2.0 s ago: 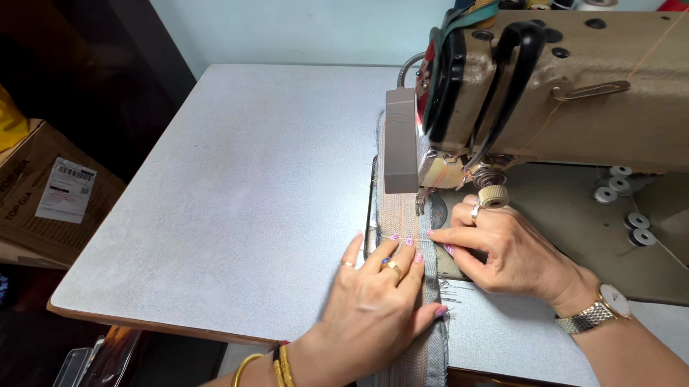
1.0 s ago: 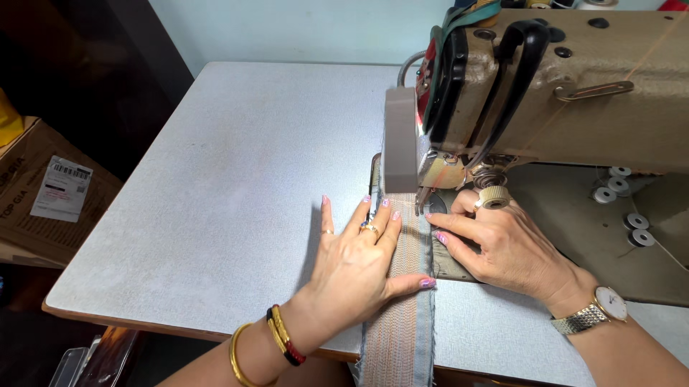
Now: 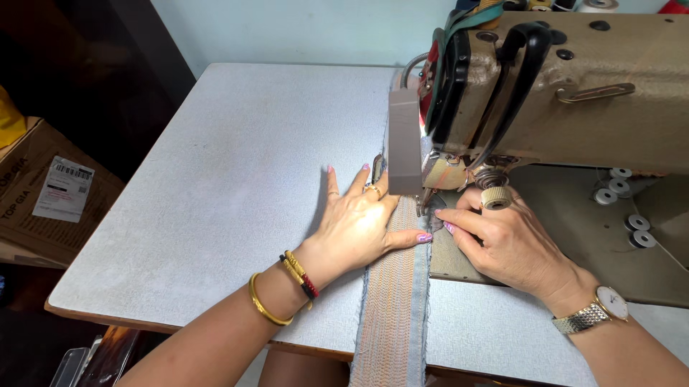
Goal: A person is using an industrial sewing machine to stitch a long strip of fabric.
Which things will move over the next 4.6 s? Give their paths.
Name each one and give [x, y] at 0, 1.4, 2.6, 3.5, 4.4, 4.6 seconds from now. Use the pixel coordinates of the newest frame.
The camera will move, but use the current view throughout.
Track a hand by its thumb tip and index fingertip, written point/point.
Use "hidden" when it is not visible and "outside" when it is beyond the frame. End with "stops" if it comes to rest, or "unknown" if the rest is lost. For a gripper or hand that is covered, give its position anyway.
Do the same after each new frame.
long denim strip with orange stitching: [405, 210] [397, 198] [399, 163] [397, 133] [394, 114] [392, 111]
left hand: [426, 239]/[396, 200] [436, 319]/[426, 264] [419, 261]/[420, 226] [410, 225]/[406, 214] [407, 176]/[411, 145] [414, 168]/[405, 145]
right hand: [458, 221]/[440, 213] [460, 228]/[431, 219] [462, 227]/[428, 218] [461, 229]/[427, 218] [462, 231]/[435, 222] [461, 226]/[439, 219]

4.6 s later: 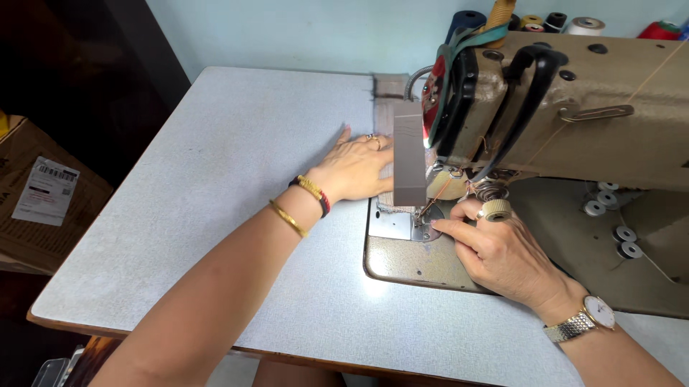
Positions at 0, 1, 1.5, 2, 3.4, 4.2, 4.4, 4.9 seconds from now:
long denim strip with orange stitching: [392, 120] [365, 331] [451, 319] [452, 314] [442, 291] [439, 278] [439, 275] [445, 269]
left hand: [413, 177]/[404, 154] [392, 325]/[354, 326] [428, 346]/[429, 279] [450, 356]/[430, 271] [438, 287]/[407, 238] [430, 246]/[419, 189] [428, 234]/[417, 179] [438, 236]/[418, 166]
right hand: [459, 236]/[437, 228] [452, 245]/[437, 240] [469, 236]/[456, 236] [468, 234]/[450, 230] [456, 231]/[441, 210] stops

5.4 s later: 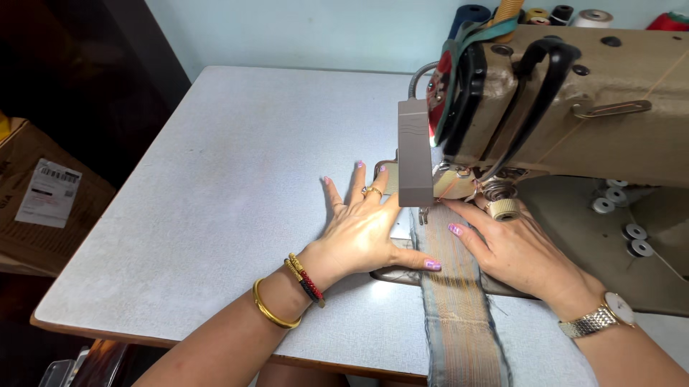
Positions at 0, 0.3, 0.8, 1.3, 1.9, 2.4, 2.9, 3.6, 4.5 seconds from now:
long denim strip with orange stitching: [452, 263] [450, 260] [449, 255] [446, 247] [446, 236] [444, 227] [444, 220] [442, 207] [438, 175]
left hand: [439, 268]/[416, 170] [435, 255]/[415, 170] [434, 247]/[418, 170] [431, 249]/[423, 176] [435, 270]/[427, 180] [433, 243]/[420, 175] [437, 256]/[429, 181] [436, 256]/[432, 183] [440, 252]/[429, 178]

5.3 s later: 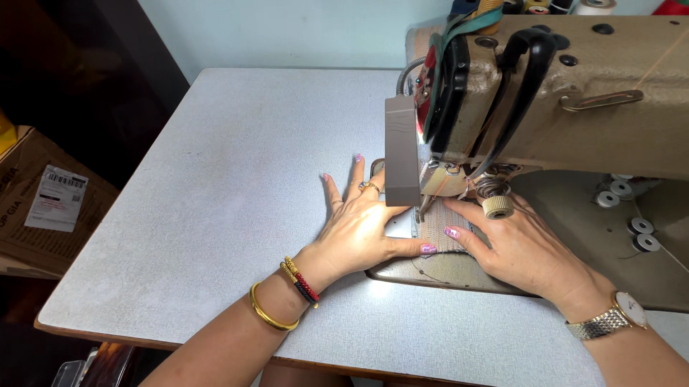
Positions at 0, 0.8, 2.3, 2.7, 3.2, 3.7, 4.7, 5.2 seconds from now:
long denim strip with orange stitching: [433, 151] [429, 134] [325, 310] [377, 306] [381, 303] [387, 299] [406, 285] [410, 280]
left hand: [428, 247]/[427, 198] [432, 236]/[426, 185] [351, 303]/[320, 283] [396, 327]/[404, 263] [401, 333]/[407, 267] [413, 340]/[411, 256] [443, 301]/[405, 220] [441, 274]/[418, 193]
right hand: [455, 230]/[445, 200] [458, 222]/[442, 199] [451, 253]/[416, 234] [458, 249]/[427, 236] [459, 252]/[428, 239] [460, 247]/[428, 234] [470, 236]/[441, 227] [473, 233]/[444, 228]

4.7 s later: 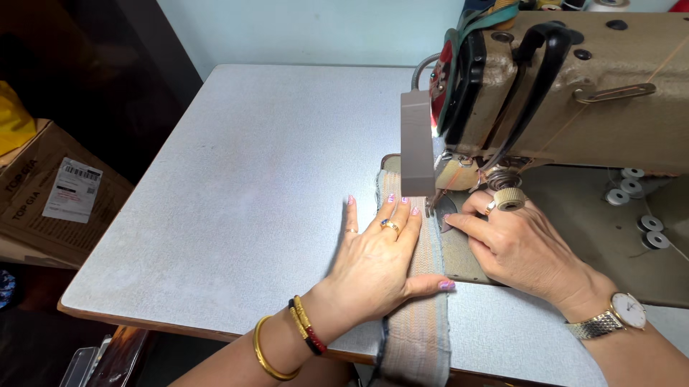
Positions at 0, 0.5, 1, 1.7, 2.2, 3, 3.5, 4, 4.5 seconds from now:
long denim strip with orange stitching: [416, 274] [419, 270] [413, 262] [412, 251] [416, 248] [414, 238] [410, 231] [412, 223] [412, 215]
left hand: [452, 290]/[416, 212] [451, 264]/[428, 185] [441, 236]/[439, 170] [441, 255]/[409, 203] [447, 305]/[419, 235] [437, 272]/[415, 202] [431, 258]/[416, 196] [435, 251]/[427, 192] [435, 234]/[429, 170]
right hand: [480, 228]/[450, 219] [482, 225]/[453, 220] [484, 223]/[453, 218] [471, 236]/[439, 231] [471, 235]/[438, 227] [473, 239]/[442, 233] [477, 265]/[436, 247] [477, 253]/[441, 237] [494, 250]/[441, 227]

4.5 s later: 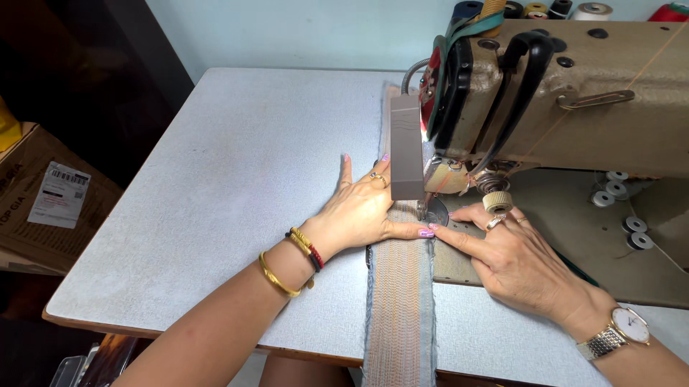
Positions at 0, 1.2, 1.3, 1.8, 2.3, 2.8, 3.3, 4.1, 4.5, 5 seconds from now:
long denim strip with orange stitching: [403, 217] [400, 209] [400, 206] [402, 200] [400, 187] [402, 173] [402, 160] [399, 153] [399, 146] [399, 136]
left hand: [425, 236]/[419, 172] [409, 319]/[420, 255] [409, 312]/[420, 248] [417, 290]/[405, 211] [418, 263]/[407, 208] [414, 244]/[424, 195] [417, 247]/[410, 205] [406, 257]/[415, 232] [407, 241]/[415, 219] [407, 217]/[416, 206]
right hand: [484, 251]/[432, 229] [459, 276]/[429, 261] [461, 272]/[429, 256] [476, 264]/[435, 242] [476, 262]/[434, 245] [475, 258]/[432, 238] [474, 261]/[430, 241] [478, 261]/[431, 239] [480, 261]/[431, 238] [478, 255]/[431, 226]

